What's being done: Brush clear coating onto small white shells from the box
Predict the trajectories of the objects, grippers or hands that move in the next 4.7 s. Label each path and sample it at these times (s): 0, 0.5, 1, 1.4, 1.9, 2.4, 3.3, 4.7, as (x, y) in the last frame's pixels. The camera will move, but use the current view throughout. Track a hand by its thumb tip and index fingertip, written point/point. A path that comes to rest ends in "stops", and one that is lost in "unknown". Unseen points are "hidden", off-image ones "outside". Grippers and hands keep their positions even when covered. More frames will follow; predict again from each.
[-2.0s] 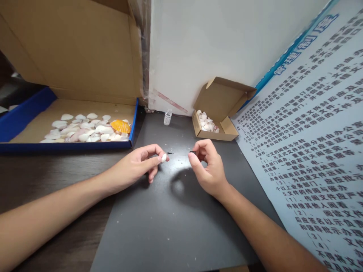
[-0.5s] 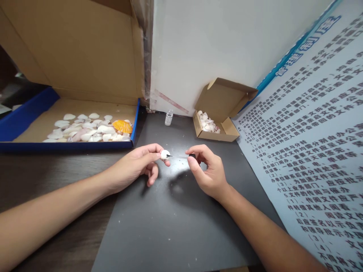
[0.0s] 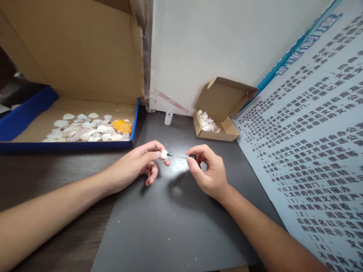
right hand: (188, 160)/(187, 158) (189, 159)/(188, 158) (188, 160)/(187, 159) (188, 161)/(188, 159) (188, 164)/(191, 155) (189, 162)/(192, 157) (187, 165)/(194, 157) (186, 167)/(191, 159)

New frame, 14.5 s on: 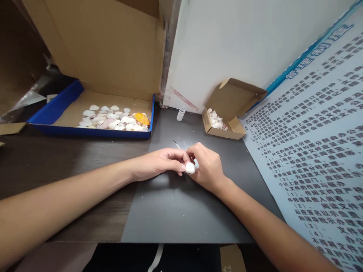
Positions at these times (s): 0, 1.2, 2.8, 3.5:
small white shell: (190, 168) (184, 157) (184, 147) (183, 150)
black-capped applicator brush: (179, 147) (172, 135) stops
left hand: (188, 170)/(188, 170) (186, 159)/(183, 160) (184, 150)/(180, 150) (185, 150)/(182, 151)
right hand: (184, 159)/(188, 161) outside (158, 244)/(157, 250) (187, 157)/(188, 152)

